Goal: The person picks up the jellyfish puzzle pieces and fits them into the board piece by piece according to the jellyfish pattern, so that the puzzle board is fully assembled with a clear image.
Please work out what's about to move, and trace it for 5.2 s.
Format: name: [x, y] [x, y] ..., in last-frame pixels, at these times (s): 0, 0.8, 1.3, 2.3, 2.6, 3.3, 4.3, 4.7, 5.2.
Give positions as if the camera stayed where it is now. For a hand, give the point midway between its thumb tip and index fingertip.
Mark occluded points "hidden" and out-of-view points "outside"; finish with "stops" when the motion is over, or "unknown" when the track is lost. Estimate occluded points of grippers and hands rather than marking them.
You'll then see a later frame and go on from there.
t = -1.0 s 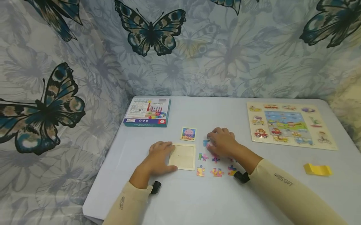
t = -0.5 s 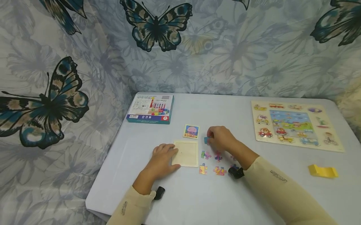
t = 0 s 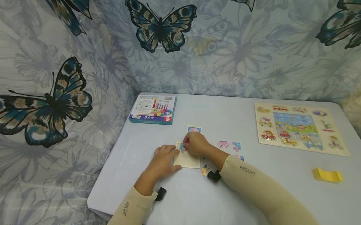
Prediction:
pink jellyfish head puzzle piece: [223, 144] [223, 144] [223, 144] [188, 147] stops
light blue corner puzzle piece: [236, 146] [236, 146] [236, 146] [236, 146] [236, 146] hidden [194, 147] stops
left hand: [186, 159] [186, 158] [186, 159] [189, 160] [191, 160] [191, 158] [196, 160] stops
right hand: [189, 147] [189, 142] [227, 144] [193, 147] [193, 146] unknown

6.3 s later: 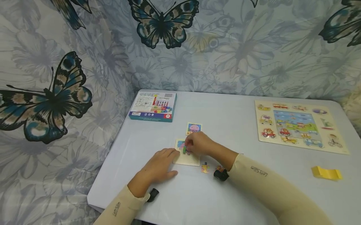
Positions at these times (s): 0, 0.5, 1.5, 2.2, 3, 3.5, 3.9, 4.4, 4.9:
pink and purple center puzzle piece: [221, 156] [221, 156] [221, 156] [220, 153] [187, 151] stops
right hand: [192, 149] [185, 149] [211, 145] [224, 152] [191, 149] [192, 147] [192, 146] [223, 149] [242, 158]

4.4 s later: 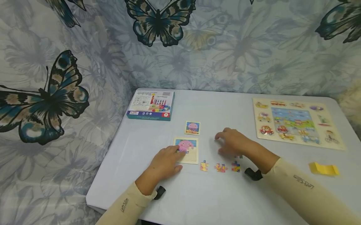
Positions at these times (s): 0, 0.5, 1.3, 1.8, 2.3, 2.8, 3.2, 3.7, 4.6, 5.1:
dark blue and pink edge puzzle piece: hidden [238, 153] [192, 149] stops
yellow and orange corner puzzle piece: [204, 166] [204, 166] [204, 166] [204, 166] [204, 166] [203, 166] [180, 153] [178, 155] stops
left hand: [188, 160] [189, 161] [191, 158] [192, 159] [191, 160] [179, 168] [178, 168] [179, 166] [180, 166] [182, 163]
right hand: [221, 147] [241, 155] [195, 149] [198, 147] [204, 159] [207, 166] [186, 154] [183, 153] [184, 148] [184, 148]

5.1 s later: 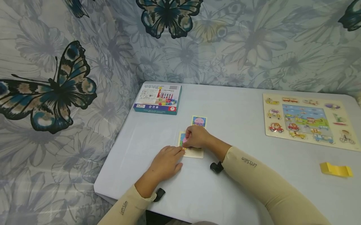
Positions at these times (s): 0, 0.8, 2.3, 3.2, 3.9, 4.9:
orange and pink tentacle puzzle piece: hidden [225, 163] [192, 151] stops
yellow and blue corner puzzle piece: hidden hidden hidden hidden [243, 157] [200, 151]
left hand: [188, 158] [190, 159] [191, 160] [192, 161] [197, 163] [200, 163]
right hand: [190, 143] [228, 158] [197, 149] [233, 155] [243, 162] [204, 149]

